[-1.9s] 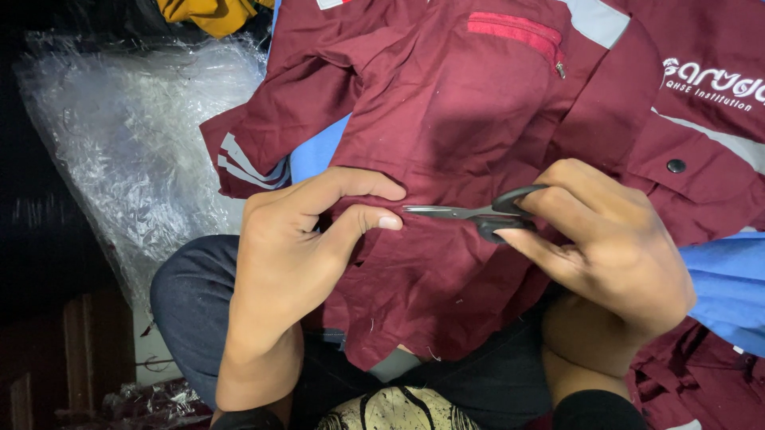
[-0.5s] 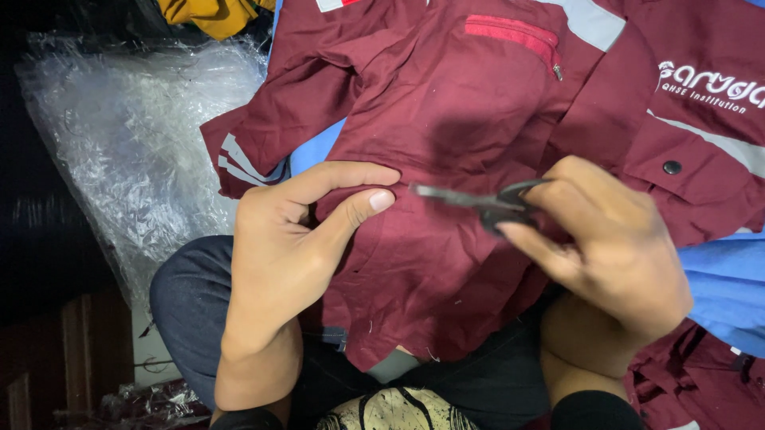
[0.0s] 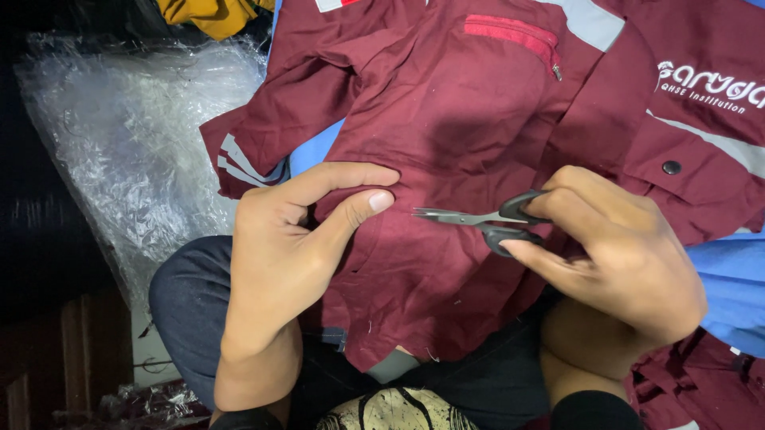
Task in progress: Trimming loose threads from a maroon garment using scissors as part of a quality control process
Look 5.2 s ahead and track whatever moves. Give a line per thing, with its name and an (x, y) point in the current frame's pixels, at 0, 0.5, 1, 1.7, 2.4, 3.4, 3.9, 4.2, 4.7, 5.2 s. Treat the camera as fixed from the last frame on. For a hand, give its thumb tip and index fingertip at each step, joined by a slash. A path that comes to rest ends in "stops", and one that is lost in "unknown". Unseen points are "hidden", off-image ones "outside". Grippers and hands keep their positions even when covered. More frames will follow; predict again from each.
black-handled scissors: (484, 220) (483, 221) (488, 220) (482, 223) (479, 235) (485, 214) (474, 212) (459, 221) (445, 228) (450, 228)
left hand: (386, 193)/(391, 179) (387, 194)/(392, 183) (384, 196)/(392, 185) (384, 197)/(392, 186) (386, 199)/(393, 187) (372, 194)/(379, 189) stops
right hand: (509, 240)/(529, 217) (510, 239)/(533, 215) (514, 241)/(543, 217) (510, 241)/(535, 218) (505, 250)/(534, 230) (506, 239)/(518, 215) (497, 236)/(511, 212) (480, 242)/(526, 236) (455, 256)/(509, 249) (462, 260)/(522, 252)

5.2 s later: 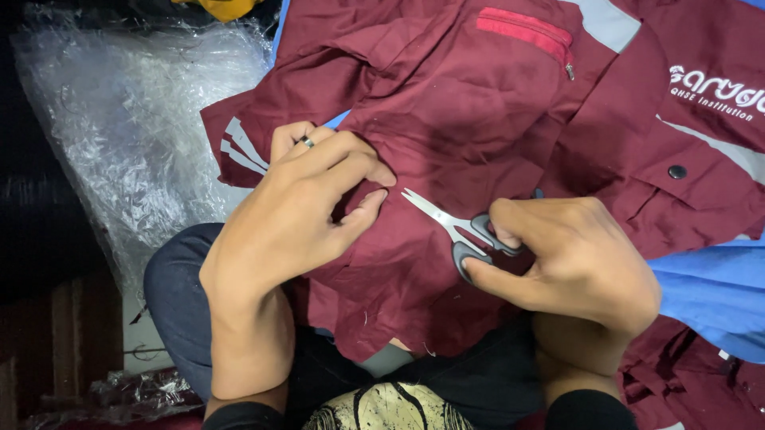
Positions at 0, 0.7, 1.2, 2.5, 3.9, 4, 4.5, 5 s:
black-handled scissors: (458, 227) (454, 225) (453, 229) (441, 277) (408, 326) (425, 282) (398, 287) (411, 315)
maroon work shirt with grey stripes and logo: (490, 153) (492, 151) (493, 151) (481, 157) (482, 161) (478, 166) (475, 166) (483, 159)
left hand: (382, 192)/(387, 189) (389, 182)/(383, 191) (385, 180)/(383, 193) (357, 183)/(302, 192) (350, 139)/(335, 165) (348, 141)/(333, 166) (344, 137)/(332, 161) (355, 254)/(326, 243)
right hand: (468, 259)/(529, 253) (462, 255)/(519, 253) (462, 256)/(516, 253) (456, 305)/(498, 296) (423, 355)/(455, 328) (437, 316)/(483, 307) (407, 319)/(443, 303) (436, 339)/(457, 315)

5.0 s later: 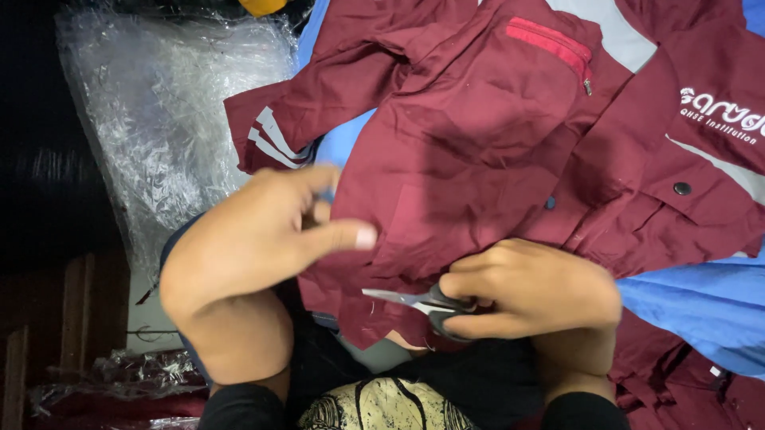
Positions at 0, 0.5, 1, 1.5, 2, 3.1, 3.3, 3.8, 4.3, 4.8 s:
black-handled scissors: (424, 303) (609, 108) (530, 121) stops
maroon work shirt with grey stripes and logo: (502, 160) (519, 159) (520, 155) stops
left hand: (377, 240)/(348, 229) (414, 166)/(410, 169) (405, 162)/(372, 135) (409, 158)/(386, 145) (422, 196)/(411, 183) (426, 192)/(421, 197) (428, 187)/(424, 195) (426, 187)/(422, 203) (436, 197)/(433, 210) (429, 189)/(423, 202)
right hand: (446, 329)/(466, 308) (606, 135)/(591, 109) (420, 243)/(430, 212) (427, 206)/(434, 187) (437, 190)/(427, 185) (443, 203)/(451, 201) (443, 195)/(451, 194) (441, 196)/(454, 195) (448, 208)/(461, 211) (453, 209)/(463, 211)

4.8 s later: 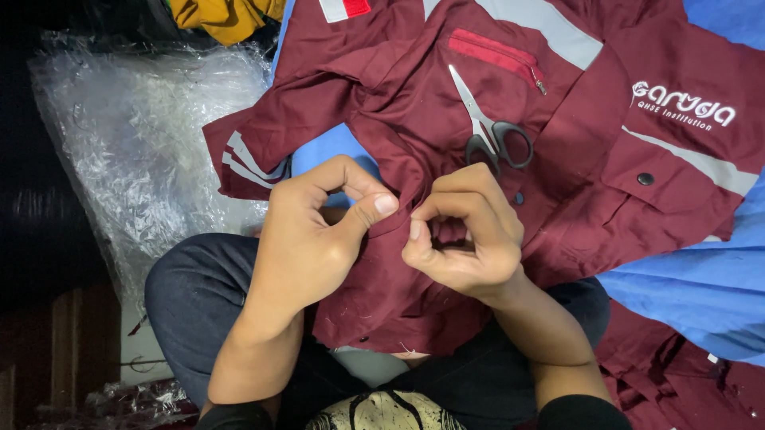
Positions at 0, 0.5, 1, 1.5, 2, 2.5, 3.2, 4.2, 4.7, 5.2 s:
left hand: (391, 197)/(386, 209) (391, 198)/(384, 213) (399, 207)/(396, 215) (386, 199)/(380, 210) (392, 204)/(389, 215) (387, 236)/(391, 212) (389, 223)/(393, 210) (394, 219)/(391, 207) (401, 238)/(389, 224) (400, 216)/(398, 222)
right hand: (412, 214)/(424, 216) (399, 209)/(413, 204) (413, 212)/(424, 211) (413, 211)/(423, 206) (402, 208)/(414, 208) (410, 205)/(418, 207) (415, 205)/(420, 195) (412, 201)/(422, 199) (425, 203)/(427, 201) (410, 206)/(425, 210)

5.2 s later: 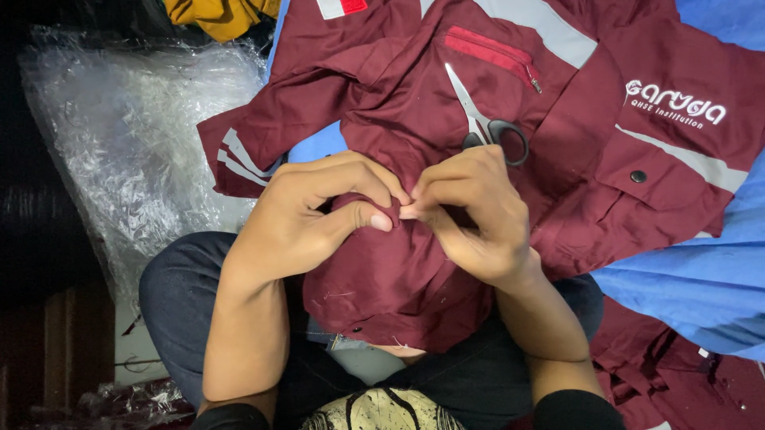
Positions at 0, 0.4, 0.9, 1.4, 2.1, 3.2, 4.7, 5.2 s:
black-handled scissors: (478, 121) (478, 121) (478, 121) (478, 121) (478, 126) (469, 210) (465, 204) (460, 206)
left hand: (395, 211)/(394, 217) (391, 197)/(398, 212) (394, 200)/(400, 201) (393, 198)/(400, 197) (373, 194)/(394, 226) (379, 208)/(383, 231) (382, 211)/(385, 225) (385, 214)/(386, 224)
right hand: (405, 202)/(420, 205) (408, 199)/(412, 194) (413, 198)/(417, 193) (426, 199)/(435, 192) (484, 161)/(504, 138) (487, 223)/(517, 187) (489, 206)/(503, 183) (483, 209)/(495, 182)

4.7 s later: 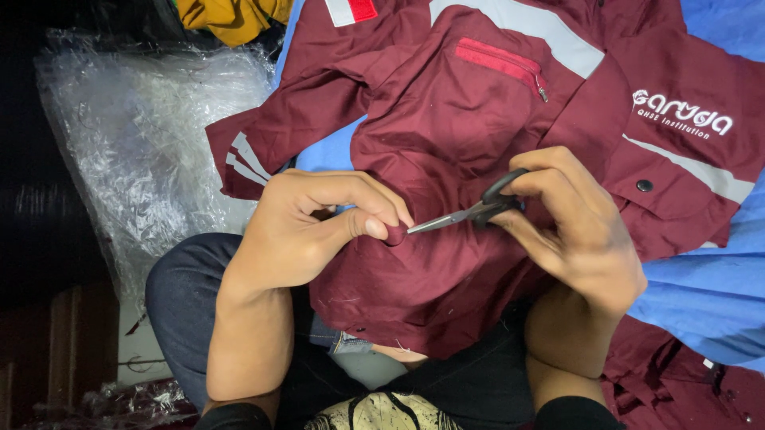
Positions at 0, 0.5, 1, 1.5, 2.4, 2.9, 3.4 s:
right hand: (495, 214)/(510, 192) (489, 217)/(501, 191) (499, 222)/(516, 193) (492, 213)/(509, 190) (495, 200)/(521, 190) (484, 194)/(517, 188) (496, 196)/(520, 189)

